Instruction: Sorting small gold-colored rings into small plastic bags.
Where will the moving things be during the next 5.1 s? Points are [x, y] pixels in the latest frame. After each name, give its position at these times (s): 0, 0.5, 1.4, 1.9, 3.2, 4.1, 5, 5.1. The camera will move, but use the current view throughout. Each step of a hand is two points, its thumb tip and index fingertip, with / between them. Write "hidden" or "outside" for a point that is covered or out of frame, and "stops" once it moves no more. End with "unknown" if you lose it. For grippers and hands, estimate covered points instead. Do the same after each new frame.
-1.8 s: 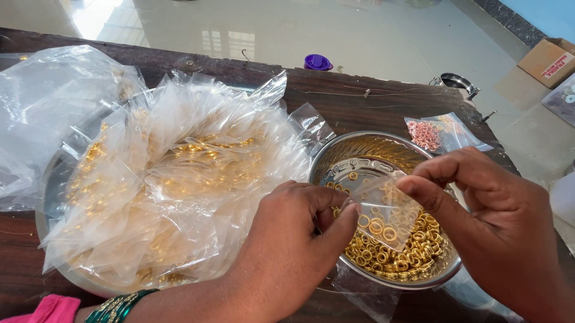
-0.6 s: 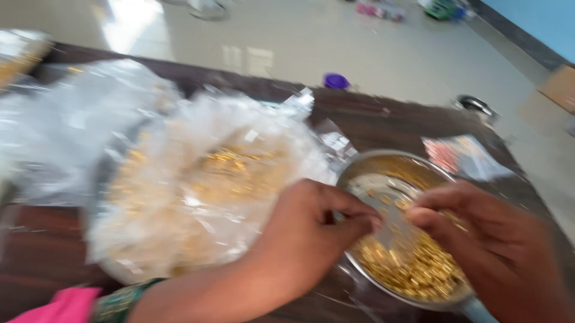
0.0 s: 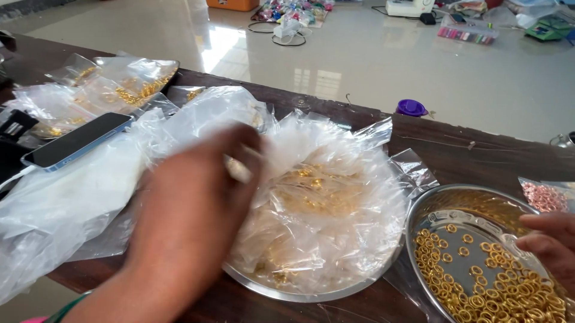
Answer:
small clear plastic bag: hidden hidden hidden hidden [488, 241] [490, 252] [512, 242] [501, 234]
left hand: [274, 180]/[277, 165] [268, 194]/[242, 173] [497, 319]/[501, 309] [503, 303]/[501, 284] [484, 264]/[442, 273] [466, 255]/[468, 241] [510, 265]/[509, 248] [496, 272]/[499, 247]
right hand: [533, 235]/[533, 224] outside outside unknown

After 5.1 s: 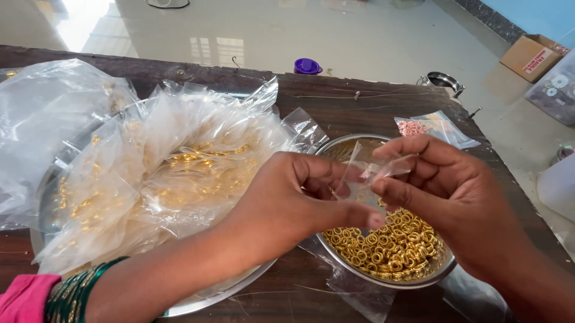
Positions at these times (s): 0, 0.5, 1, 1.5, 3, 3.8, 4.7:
small clear plastic bag: [373, 174] [362, 208] [357, 203] [360, 210] [365, 202] [379, 208] [374, 200]
pinch of small gold rings: hidden hidden [382, 188] [369, 210] [368, 201] [374, 224] [364, 219]
left hand: [368, 211]/[371, 187] [341, 207]/[336, 209] [341, 203]/[325, 211] [351, 213]/[330, 226] [347, 196]/[343, 206] [356, 225]/[356, 220] [360, 249]/[360, 249]
right hand: [387, 188]/[381, 162] [364, 252]/[357, 231] [398, 197]/[388, 183] [399, 200]/[388, 174] [407, 197]/[398, 162] [415, 192]/[410, 178] [418, 195]/[421, 179]

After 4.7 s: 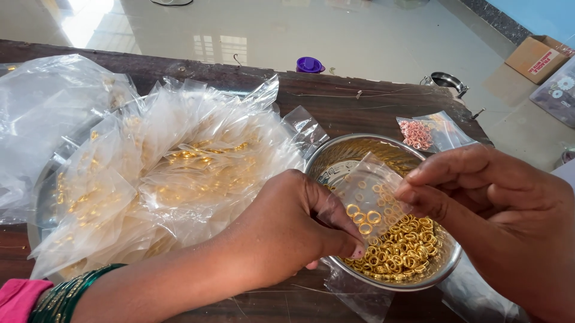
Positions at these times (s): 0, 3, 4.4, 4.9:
left hand: [358, 248]/[358, 248] [164, 217]/[126, 177] [350, 262]/[336, 263] [368, 291]/[366, 286]

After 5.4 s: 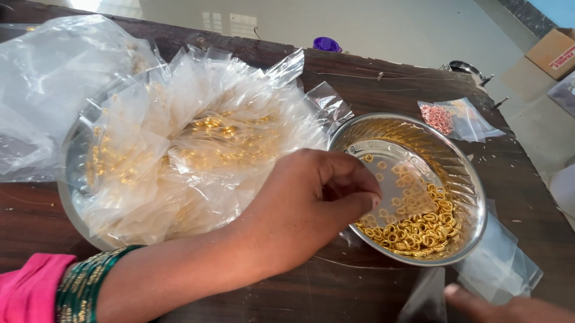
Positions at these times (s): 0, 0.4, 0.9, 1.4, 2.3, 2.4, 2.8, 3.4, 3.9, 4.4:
small clear plastic bag: [400, 196] [393, 202] [372, 187] [356, 182] [370, 196] [369, 195] [373, 199] [371, 206] [367, 188] [364, 197]
pinch of small gold rings: hidden hidden hidden [393, 196] [394, 177] [383, 181] [375, 194] [363, 215] [358, 199] [356, 206]
left hand: [372, 202]/[371, 203] [371, 213]/[366, 206] [359, 188]/[351, 190] [345, 175]/[343, 183] [360, 199]/[361, 189] [359, 200]/[362, 191] [361, 203]/[364, 197] [360, 202]/[368, 204] [349, 180]/[358, 186] [354, 190]/[356, 203]
right hand: [506, 247]/[513, 209] [416, 215]/[408, 175] [368, 226]/[355, 190] [388, 205]/[382, 198] [413, 190]/[403, 170] [412, 190]/[402, 168] [410, 190]/[400, 161] [432, 153]/[421, 134] [431, 145]/[406, 140] [399, 187]/[374, 164]

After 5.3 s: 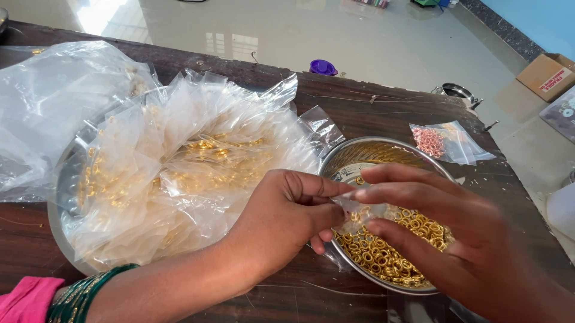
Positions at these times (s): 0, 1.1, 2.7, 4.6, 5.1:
small clear plastic bag: [359, 215] [381, 225] [199, 237] hidden hidden
small clear plastic bag: [416, 309] [416, 309] [416, 309] [416, 309] [414, 320]
pinch of small gold rings: [357, 217] [386, 245] hidden hidden hidden
left hand: [344, 212]/[359, 200] [351, 236]/[366, 176] [197, 229]/[182, 231] [268, 304]/[244, 231] outside/[245, 231]
right hand: [388, 223]/[373, 189] [393, 220]/[377, 205] [397, 209]/[390, 173] unknown

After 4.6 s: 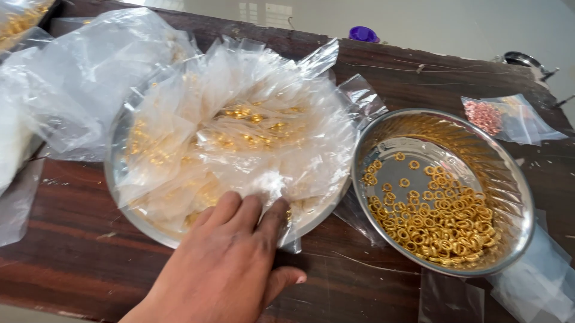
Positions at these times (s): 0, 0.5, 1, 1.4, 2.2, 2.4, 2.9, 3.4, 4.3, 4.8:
small clear plastic bag: [451, 299] [446, 305] [431, 253] [409, 181] [449, 180] [438, 177] [418, 182] [414, 193] [405, 179] [403, 179]
pinch of small gold rings: hidden hidden hidden hidden hidden hidden [434, 170] [422, 186] [397, 191] [402, 196]
left hand: [295, 274]/[272, 201] [297, 303]/[273, 201] [447, 295]/[465, 217] [390, 194]/[363, 201] [415, 181]/[424, 178] [402, 184]/[402, 188] [390, 191]/[383, 188] [389, 201]/[384, 193] [390, 176]/[388, 176] [381, 163]/[388, 170]

